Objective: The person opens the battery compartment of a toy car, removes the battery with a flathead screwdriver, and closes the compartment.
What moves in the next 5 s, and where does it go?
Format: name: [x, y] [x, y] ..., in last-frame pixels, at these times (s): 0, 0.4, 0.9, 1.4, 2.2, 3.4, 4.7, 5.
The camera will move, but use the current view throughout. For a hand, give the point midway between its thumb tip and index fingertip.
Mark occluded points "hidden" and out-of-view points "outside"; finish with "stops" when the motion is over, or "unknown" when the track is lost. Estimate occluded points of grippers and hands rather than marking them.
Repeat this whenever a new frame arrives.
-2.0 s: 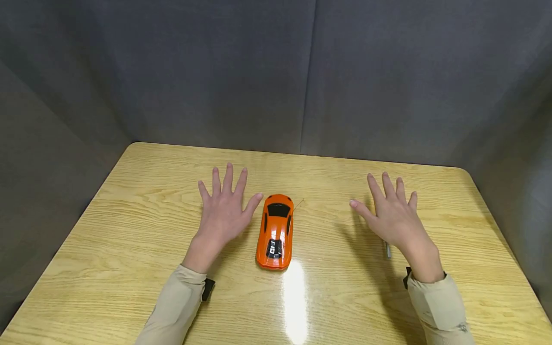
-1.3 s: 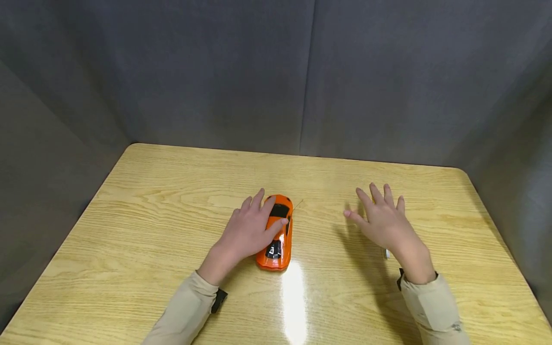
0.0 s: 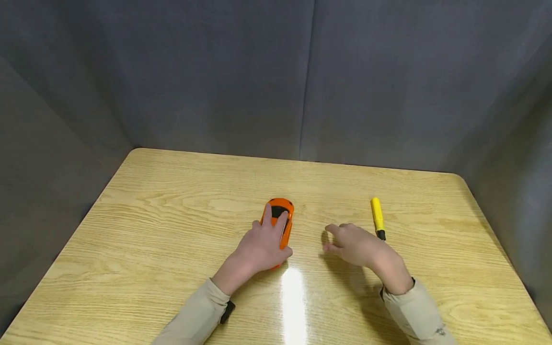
orange toy car: [277, 231] [283, 225] [292, 220] [295, 219] [297, 224] [296, 222] [282, 205] [279, 202]
black battery cover: hidden hidden [295, 218] [298, 217] [301, 223] [321, 216] [337, 232] [337, 236]
green AA battery: hidden hidden hidden hidden hidden [301, 219] [285, 201] [281, 198]
left hand: [288, 225] [287, 209] [290, 205] [290, 204] [293, 209] [291, 208] [274, 193] [275, 190]
right hand: [321, 236] [320, 224] [322, 216] [322, 215] [318, 221] [339, 214] [347, 224] [349, 230]

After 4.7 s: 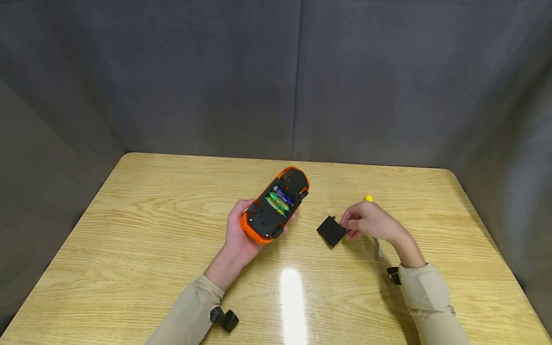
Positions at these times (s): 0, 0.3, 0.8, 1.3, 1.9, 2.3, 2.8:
orange toy car: [276, 205] [273, 202] [282, 214] [293, 232] [293, 211] stops
green AA battery: [279, 201] [275, 199] [284, 210] [296, 230] [288, 210] stops
left hand: [267, 194] [269, 191] [279, 195] [286, 203] [263, 191] stops
right hand: [341, 223] [343, 229] [341, 227] [324, 206] [330, 210] [368, 213] [363, 221]

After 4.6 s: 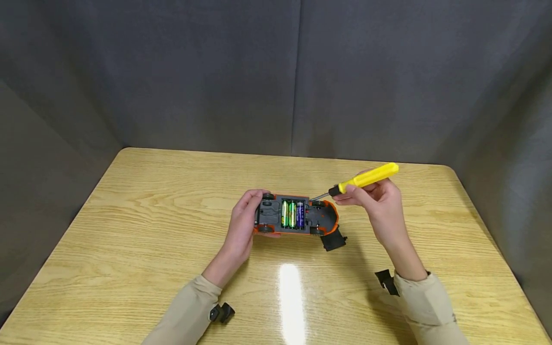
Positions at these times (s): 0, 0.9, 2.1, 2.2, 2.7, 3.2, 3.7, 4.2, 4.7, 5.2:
orange toy car: [296, 215] [297, 216] [298, 223] [299, 224] [300, 224] [301, 226] [297, 218] [293, 213] stops
yellow-handled flathead screwdriver: [355, 182] [343, 188] [341, 186] [343, 185] [342, 186] [341, 187] [349, 184] [343, 189] [338, 191] [335, 194]
right hand: [345, 184] [334, 190] [327, 189] [330, 187] [331, 187] [332, 188] [338, 181] [328, 189] [325, 192] [321, 195]

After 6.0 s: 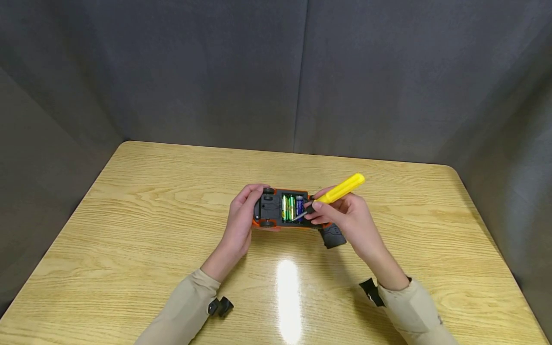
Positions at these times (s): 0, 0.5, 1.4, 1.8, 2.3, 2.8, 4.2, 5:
orange toy car: [294, 208] [293, 206] [291, 210] [290, 207] [286, 202] [284, 200] [297, 219] [298, 220]
yellow-handled flathead screwdriver: [329, 196] [327, 205] [315, 211] [307, 223] [300, 238] [308, 232] [338, 197] [333, 200]
green AA battery: [292, 208] [291, 206] [292, 210] [290, 205] [285, 200] [282, 198] [297, 219] [297, 220]
left hand: [268, 187] [267, 187] [268, 187] [265, 186] [257, 183] [255, 182] [274, 192] [275, 192]
right hand: [312, 200] [308, 209] [299, 215] [294, 221] [286, 228] [292, 223] [318, 195] [314, 198]

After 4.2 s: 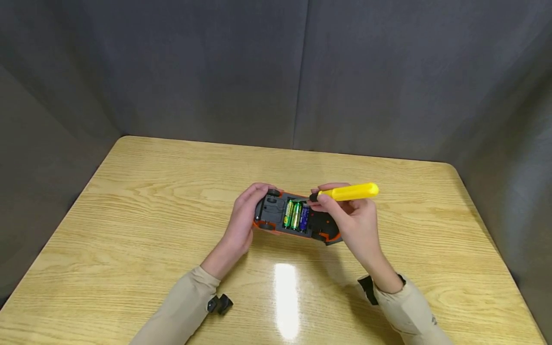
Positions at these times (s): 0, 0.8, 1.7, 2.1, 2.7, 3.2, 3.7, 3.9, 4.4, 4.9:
orange toy car: [297, 216] [298, 217] [298, 219] [297, 216] [298, 222] [301, 225] [301, 228] [301, 227] [298, 219] [296, 215]
yellow-handled flathead screwdriver: [337, 195] [333, 197] [332, 195] [332, 197] [332, 195] [337, 190] [339, 186] [339, 186] [353, 181] [375, 177]
green AA battery: [296, 216] [297, 217] [297, 220] [295, 217] [297, 223] [299, 225] [300, 228] [300, 226] [296, 219] [293, 215]
left hand: [273, 189] [275, 189] [277, 191] [274, 190] [278, 193] [281, 195] [282, 196] [282, 195] [276, 191] [273, 189]
right hand: [318, 192] [313, 195] [313, 194] [312, 196] [311, 197] [315, 193] [320, 190] [321, 190] [335, 182] [358, 173]

